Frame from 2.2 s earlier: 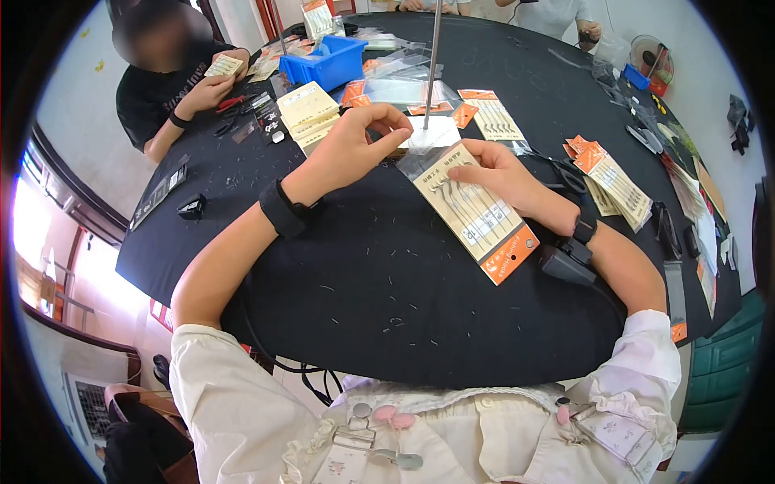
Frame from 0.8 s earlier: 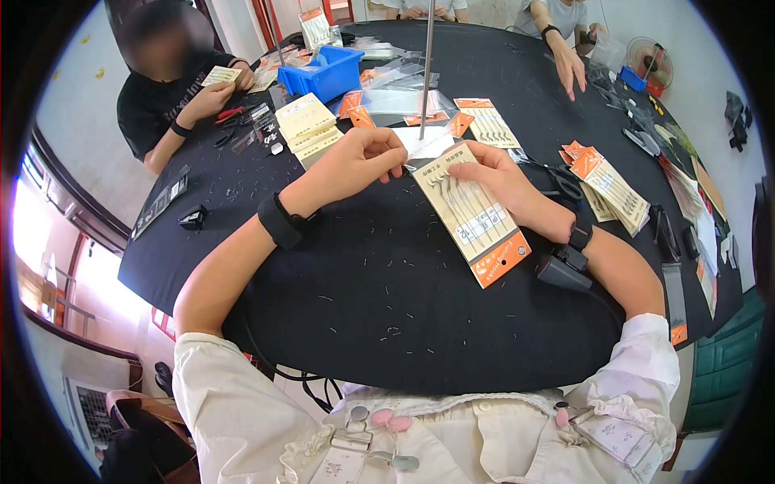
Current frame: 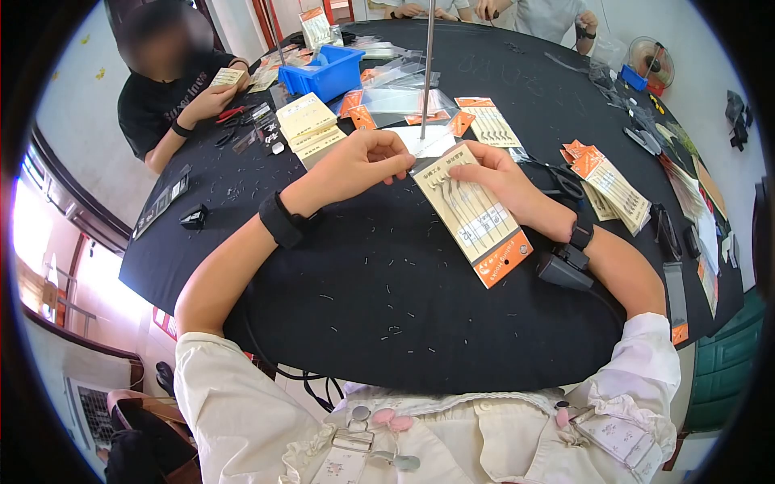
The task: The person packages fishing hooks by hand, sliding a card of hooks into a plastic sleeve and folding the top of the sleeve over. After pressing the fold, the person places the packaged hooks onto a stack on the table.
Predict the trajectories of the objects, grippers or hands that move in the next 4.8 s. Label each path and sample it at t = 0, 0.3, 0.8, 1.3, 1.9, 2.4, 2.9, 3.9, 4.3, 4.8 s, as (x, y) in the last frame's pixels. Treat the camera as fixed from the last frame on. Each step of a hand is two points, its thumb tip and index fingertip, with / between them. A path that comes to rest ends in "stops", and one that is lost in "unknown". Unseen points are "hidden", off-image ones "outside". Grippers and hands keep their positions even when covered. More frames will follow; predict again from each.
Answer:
left hand: (412, 159)/(407, 169) (409, 156)/(404, 165) (403, 155)/(404, 164) (397, 152)/(399, 146) (405, 162)/(407, 151) (405, 163)/(408, 154) (409, 168)/(416, 160) (410, 165)/(419, 157) (406, 156)/(414, 156) (406, 161)/(404, 157)

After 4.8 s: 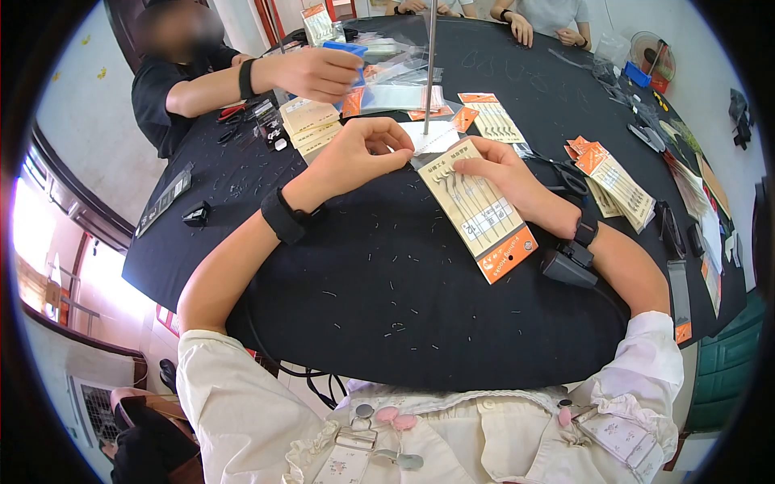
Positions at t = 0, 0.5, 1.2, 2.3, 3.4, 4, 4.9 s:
left hand: (409, 156)/(407, 153) (407, 150)/(404, 148) (404, 147)/(401, 144) (410, 149)/(408, 150) (418, 158)/(416, 170) stops

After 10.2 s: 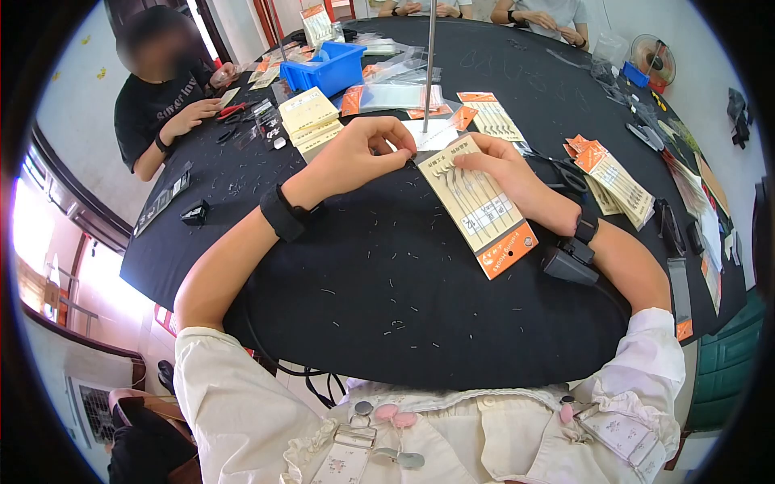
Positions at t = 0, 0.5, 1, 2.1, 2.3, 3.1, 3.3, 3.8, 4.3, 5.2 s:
left hand: (407, 158)/(407, 152) (406, 145)/(407, 143) (405, 142)/(405, 140) (407, 147)/(407, 151) (404, 136)/(400, 151) (410, 146)/(404, 160) (408, 144)/(404, 160) (419, 156)/(414, 170) (408, 149)/(407, 160) (415, 158)/(411, 163)

